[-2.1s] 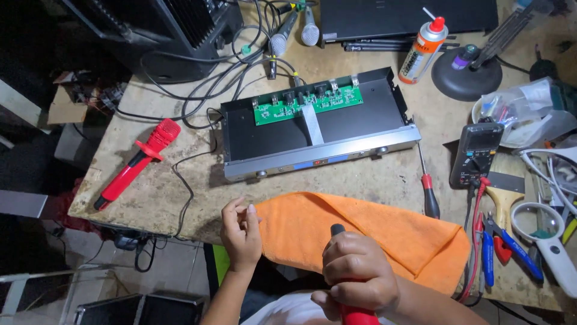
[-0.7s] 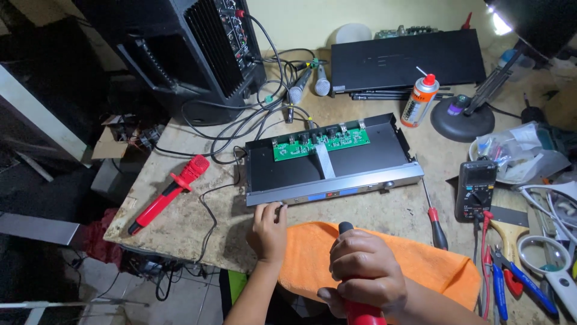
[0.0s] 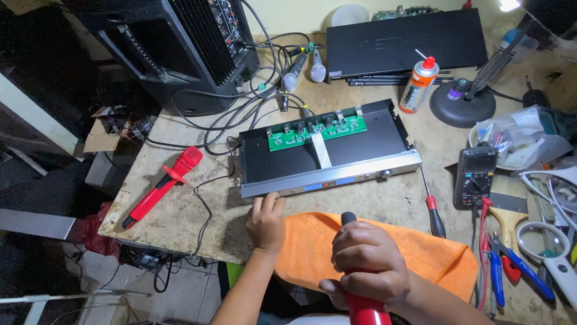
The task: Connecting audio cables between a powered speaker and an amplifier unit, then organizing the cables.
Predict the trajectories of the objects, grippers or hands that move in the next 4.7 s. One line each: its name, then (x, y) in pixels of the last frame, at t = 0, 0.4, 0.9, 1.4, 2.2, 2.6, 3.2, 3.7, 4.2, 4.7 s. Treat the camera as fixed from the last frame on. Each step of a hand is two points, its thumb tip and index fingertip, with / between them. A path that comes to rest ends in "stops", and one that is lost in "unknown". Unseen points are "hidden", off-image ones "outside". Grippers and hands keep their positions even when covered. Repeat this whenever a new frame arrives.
red wireless microphone with green ring: (365, 303) (373, 298) (378, 243) (375, 201) (389, 197) (390, 202) (388, 205) (387, 208) (388, 217) (395, 217)
left hand: (269, 203)/(282, 201) (278, 196)/(278, 201) (268, 176)/(257, 183) (242, 40)/(243, 43) (235, 27)/(237, 23) (205, 34)/(157, 23) (214, 12)/outside unknown
right hand: (321, 281)/(343, 282) (331, 278)/(351, 276) (346, 233)/(363, 233) (348, 202)/(365, 200) (360, 191)/(377, 188) (362, 195)/(376, 193) (360, 199)/(375, 195) (356, 202)/(373, 197) (356, 210)/(375, 205) (361, 210)/(379, 204)

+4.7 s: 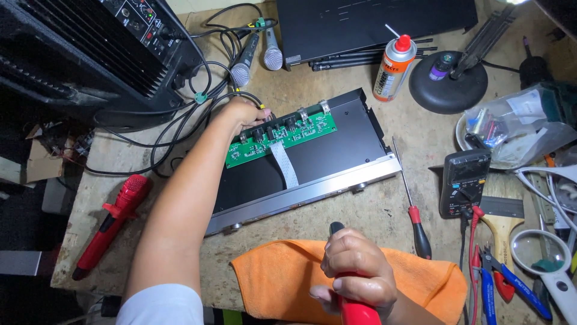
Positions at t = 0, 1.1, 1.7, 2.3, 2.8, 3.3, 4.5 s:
red wireless microphone with green ring: (357, 305) outside (176, 310) (153, 222) (155, 217) (160, 218) (160, 215)
left hand: (270, 114)/(259, 108) outside (188, 268)/(180, 267) (156, 189)/(155, 205) (154, 181)/(153, 196) (159, 182)/(156, 197) (159, 181)/(160, 196)
right hand: (314, 295)/(337, 287) outside (213, 101)/(207, 95) outside outside outside outside

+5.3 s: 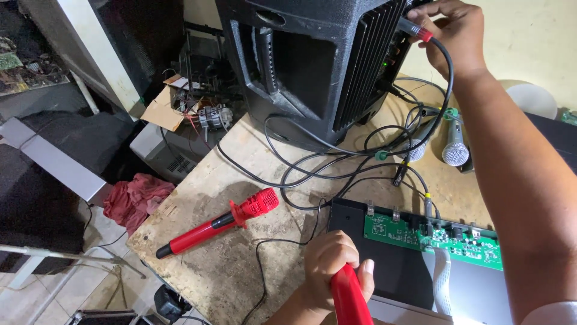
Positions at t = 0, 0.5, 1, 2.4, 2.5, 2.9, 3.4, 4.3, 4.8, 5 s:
red wireless microphone with green ring: (349, 296) (350, 296) (352, 295) (346, 282) (343, 282) (309, 278) (299, 272) (292, 263) stops
black audio cable with red-collared jack plug: (425, 35) (425, 35) (425, 35) (443, 37) (442, 34) (462, 19) (452, 31) (418, 28) (411, 25) (411, 25)
left hand: (369, 258)/(353, 267) (371, 258)/(355, 265) (372, 257)/(355, 268) (373, 250)/(355, 262) (368, 248)/(352, 261) (339, 241)/(323, 254) (331, 233)/(319, 249) (330, 227)/(320, 243) (334, 229)/(323, 243) (334, 227)/(325, 243)
right hand: (411, 8)/(409, 17) (395, 44)/(404, 44) (394, 42)/(401, 45) (429, 44)/(428, 29) (432, 40)/(428, 23) (449, 29)/(453, 9) (446, 38)/(449, 26) (412, 35)/(414, 19) (406, 29)/(403, 27) (407, 31)/(405, 17)

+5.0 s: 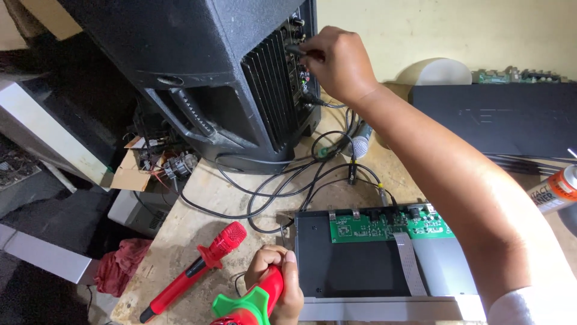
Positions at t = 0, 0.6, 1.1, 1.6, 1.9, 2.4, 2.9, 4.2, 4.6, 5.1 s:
red wireless microphone with green ring: (258, 298) (256, 294) (255, 294) (261, 309) (284, 305) (294, 295) (304, 291) (307, 292) (303, 322) outside
left hand: (287, 252)/(283, 270) (287, 252)/(282, 270) (288, 251)/(282, 269) (302, 259)/(295, 276) (323, 259)/(315, 273) (329, 258)/(319, 270) (333, 257)/(323, 272) (332, 256)/(323, 273) (327, 260)/(318, 277) outside
right hand: (306, 57)/(300, 46) (302, 54)/(312, 61) (335, 25)/(325, 54) (376, 180)/(383, 174) (383, 191)/(375, 179) (379, 199)/(371, 175) (376, 192)/(374, 176) (377, 193)/(385, 173) (411, 211)/(419, 199) outside

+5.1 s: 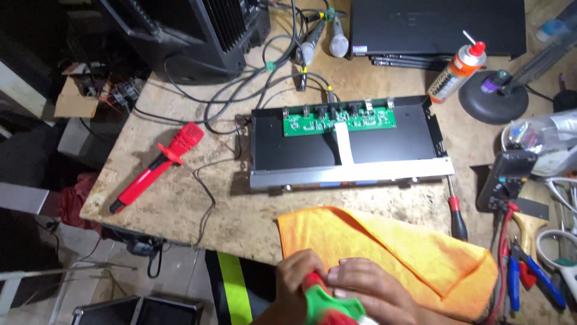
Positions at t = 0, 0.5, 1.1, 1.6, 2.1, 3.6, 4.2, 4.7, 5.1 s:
red wireless microphone with green ring: (323, 302) outside outside (370, 251) (279, 147) (267, 141) stops
left hand: (329, 271)/(320, 284) outside (387, 317)/(373, 319) (391, 207)/(370, 218) (286, 110)/(277, 124) (267, 106)/(260, 119) (268, 107)/(261, 119) (271, 107)/(264, 119) (273, 108)/(266, 120)
right hand: outside/(340, 289) outside outside (440, 184)/(416, 150) outside outside outside outside outside

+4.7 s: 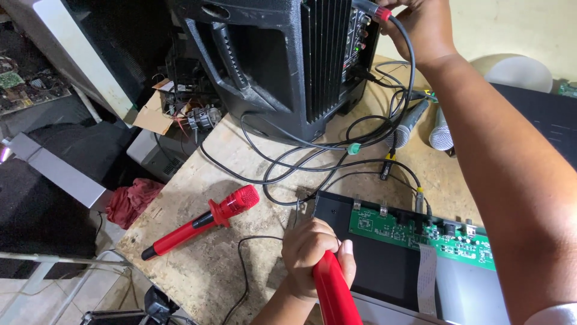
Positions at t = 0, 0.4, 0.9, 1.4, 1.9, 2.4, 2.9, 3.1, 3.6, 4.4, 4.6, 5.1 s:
right hand: (376, 17)/(379, 9) (374, 13)/(376, 12) (378, 16)/(377, 26) (371, 9)/(375, 6) outside outside unknown

